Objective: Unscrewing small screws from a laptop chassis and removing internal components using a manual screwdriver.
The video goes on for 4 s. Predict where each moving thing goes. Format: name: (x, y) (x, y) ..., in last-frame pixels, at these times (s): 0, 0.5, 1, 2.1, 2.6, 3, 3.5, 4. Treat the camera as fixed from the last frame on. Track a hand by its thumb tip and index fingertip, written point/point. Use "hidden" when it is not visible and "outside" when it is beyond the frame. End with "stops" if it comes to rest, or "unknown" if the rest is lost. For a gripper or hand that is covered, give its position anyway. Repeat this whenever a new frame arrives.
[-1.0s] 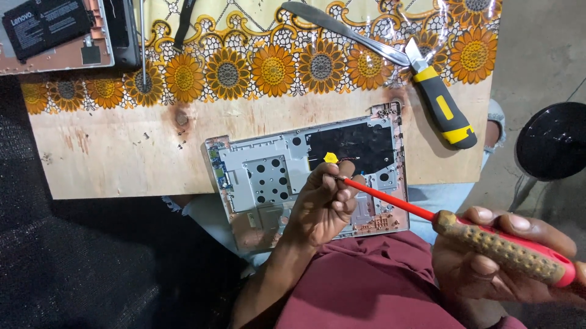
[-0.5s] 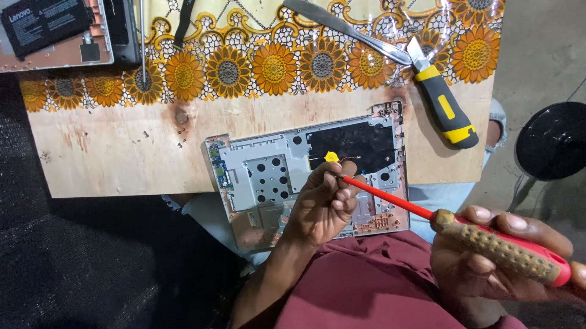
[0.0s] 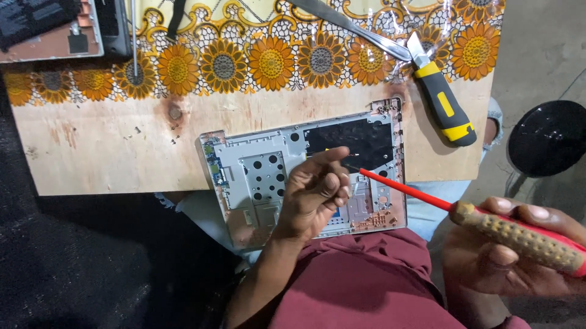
red screwdriver with tan grip: (487, 224) (446, 211) (428, 202) (402, 213) (412, 212) (402, 216) (409, 210) (406, 206)
left hand: (334, 180)/(341, 151) (296, 160)/(303, 148) (297, 169)/(308, 156) (295, 170)/(302, 156) (295, 169)/(301, 158) (296, 169)/(301, 163) stops
right hand: (508, 255)/outside (453, 224)/(518, 232) (432, 214)/(487, 218) (433, 256)/(451, 251) (422, 247)/(471, 236) (409, 246)/(454, 241) (444, 248)/(461, 240) (423, 248)/(447, 237)

